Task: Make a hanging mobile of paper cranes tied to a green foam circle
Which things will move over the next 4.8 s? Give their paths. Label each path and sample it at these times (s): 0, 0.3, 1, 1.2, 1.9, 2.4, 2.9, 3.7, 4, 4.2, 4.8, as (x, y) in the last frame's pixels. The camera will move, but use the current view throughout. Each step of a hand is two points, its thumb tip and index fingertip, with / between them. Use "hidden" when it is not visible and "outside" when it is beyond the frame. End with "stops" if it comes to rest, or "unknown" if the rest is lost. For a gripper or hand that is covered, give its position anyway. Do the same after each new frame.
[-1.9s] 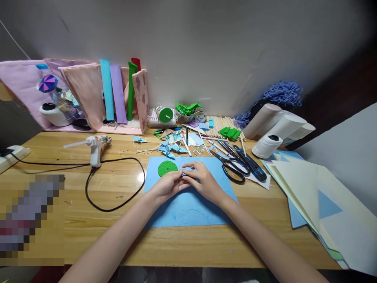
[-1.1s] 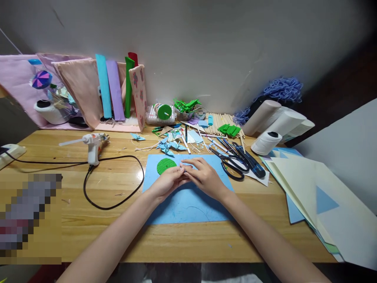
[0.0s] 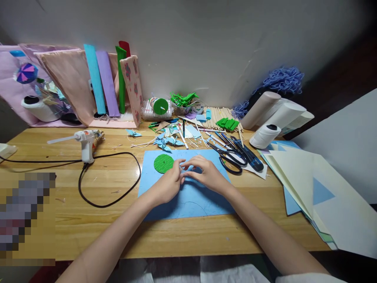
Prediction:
tiny blue paper strip: (183, 169) (184, 169) (189, 160) (188, 163) (186, 169) (186, 172) (187, 181) (189, 168) (186, 168) (186, 167) (190, 162)
left hand: (187, 178)/(189, 164) (185, 173)/(188, 159) (188, 166)/(188, 158) (187, 163)/(193, 164) (188, 169)/(189, 175) (187, 173)/(189, 180) (190, 183)/(187, 190) (190, 170)/(187, 171) (187, 165)/(184, 168) (188, 166)/(184, 168) (191, 163)/(189, 163)
right hand: (183, 175)/(181, 169) (187, 169)/(186, 170) (192, 162)/(192, 163) (191, 166)/(189, 167) (183, 173)/(187, 171) (184, 178)/(180, 171) (181, 186)/(188, 184) (185, 175)/(189, 166) (189, 169)/(187, 166) (188, 171)/(186, 167) (191, 163)/(191, 161)

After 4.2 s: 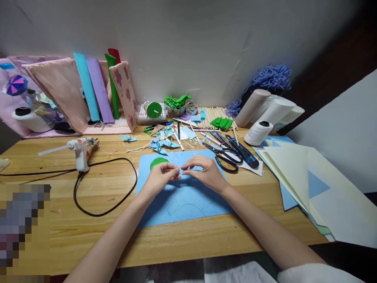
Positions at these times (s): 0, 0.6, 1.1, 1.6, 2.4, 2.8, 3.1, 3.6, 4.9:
black scissors: (224, 156) (224, 156) (224, 156) (225, 150) (221, 155) (220, 157) stops
tiny blue paper strip: (181, 170) (185, 164) (204, 144) (206, 132) (211, 135) (210, 136) (210, 137) (209, 141) hidden
left hand: (183, 169)/(180, 171) (186, 166)/(184, 166) (207, 144)/(202, 147) (208, 130)/(204, 133) (213, 136)/(211, 141) (212, 137)/(210, 141) (212, 138)/(209, 142) (211, 141)/(208, 143) (167, 164)/(158, 156)
right hand: (183, 173)/(181, 170) (186, 165)/(186, 163) (213, 148)/(211, 145) (226, 157)/(230, 157) (228, 142)/(214, 159) (228, 142)/(216, 159) (219, 148)/(215, 162) (217, 151)/(216, 163) (219, 154)/(227, 160)

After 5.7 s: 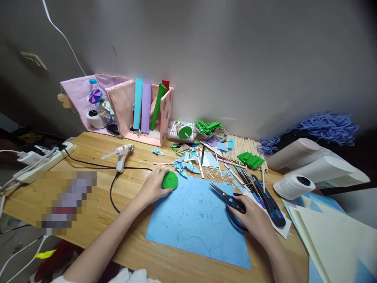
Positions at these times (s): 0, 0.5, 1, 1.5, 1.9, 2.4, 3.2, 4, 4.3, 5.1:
white hot glue gun: (123, 154) (123, 154) (123, 154) (123, 154) (123, 154) (123, 154) (135, 162) (152, 197) (151, 197) (149, 196)
blue paper crane: hidden hidden hidden (187, 167) (180, 166) (148, 186) (102, 179) (127, 186) stops
piece of white string: (163, 164) (163, 164) (164, 159) (164, 154) (162, 163) stops
left hand: (171, 189)/(171, 173) (157, 160)/(156, 155) (170, 161)/(169, 160) (165, 156)/(163, 157) (171, 171)/(172, 170) (147, 182)/(147, 188) (94, 182)/(96, 185) (123, 181)/(123, 185) stops
right hand: (230, 206)/(232, 201) (237, 211)/(239, 203) (237, 208)/(237, 202) (196, 176)/(193, 175) (185, 170)/(184, 173) (156, 183)/(155, 187) (128, 168)/(128, 168) (149, 210)/(147, 210) stops

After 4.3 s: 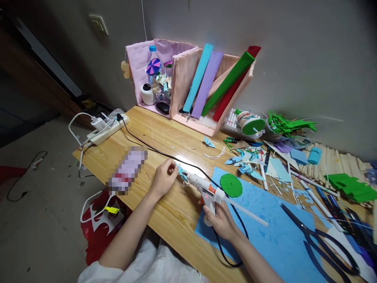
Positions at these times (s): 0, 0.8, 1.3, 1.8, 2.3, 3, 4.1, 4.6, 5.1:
white hot glue gun: (207, 192) (207, 191) (215, 171) (171, 140) stops
blue paper crane: (183, 174) (181, 172) (159, 159) (146, 180) (196, 182) (197, 184) (197, 184) (198, 183) (256, 176)
piece of white string: (216, 156) (216, 156) (216, 156) (216, 156) (212, 155) (214, 149) (213, 159) (208, 152) (208, 152)
left hand: (178, 167)/(177, 171) (177, 166)/(176, 170) (153, 155)/(151, 157) (137, 173)/(133, 171) (195, 174)/(191, 177) (216, 155)/(212, 149) (211, 152)/(211, 150) (193, 176)/(188, 176) (246, 167)/(238, 172)
right hand: (205, 206)/(199, 204) (204, 206)/(200, 207) (209, 184)/(200, 173) (160, 149)/(168, 144) (222, 156)/(218, 157) (222, 151)/(221, 153) (364, 157)/(352, 156) (302, 180)/(290, 168) (320, 189)/(313, 185)

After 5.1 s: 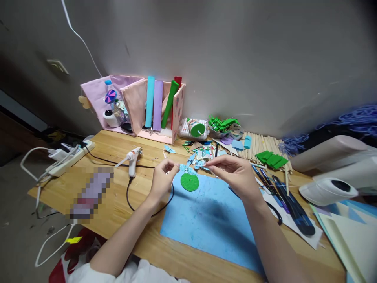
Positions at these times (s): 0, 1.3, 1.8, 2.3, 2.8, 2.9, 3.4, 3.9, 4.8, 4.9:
blue paper crane: (186, 169) (190, 173) (192, 173) (217, 181) (227, 190) (226, 190) (224, 189) (224, 189) (209, 174) (209, 174)
left hand: (180, 164)/(177, 169) (186, 169)/(183, 175) (187, 170)/(185, 176) (210, 174)/(205, 180) (219, 182)/(214, 188) (219, 182)/(213, 188) (218, 182)/(213, 188) (217, 181)/(212, 188) (204, 170)/(201, 176) (203, 170)/(201, 175)
right hand: (209, 166)/(207, 165) (198, 173)/(196, 175) (200, 175)/(200, 177) (256, 165)/(253, 166) (245, 170)/(244, 171) (245, 171)/(244, 171) (241, 172)/(242, 172) (246, 170)/(243, 171) (225, 170)/(219, 169) (227, 171)/(221, 171)

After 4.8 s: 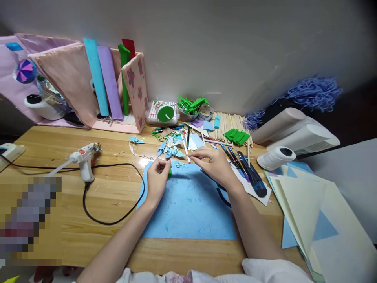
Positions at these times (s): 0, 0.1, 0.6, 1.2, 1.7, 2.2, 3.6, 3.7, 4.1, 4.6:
blue paper crane: (177, 164) (177, 164) (177, 167) (178, 166) (180, 167) (181, 168) (180, 168) (180, 168) (184, 167) (185, 168)
left hand: (171, 161)/(170, 167) (171, 161)/(170, 167) (172, 162)/(171, 168) (172, 162)/(171, 168) (173, 163)/(172, 169) (175, 164)/(174, 169) (176, 165)/(176, 169) (177, 166)/(177, 168) (181, 168)/(180, 161) (181, 170)/(184, 167)
right hand: (192, 157)/(186, 158) (194, 157)/(189, 158) (198, 168)/(195, 171) (199, 167)/(196, 170) (193, 165)/(192, 166) (188, 170)/(187, 172) (185, 174)/(181, 167) (186, 173)/(182, 167) (191, 170)/(185, 167) (191, 171)/(186, 169)

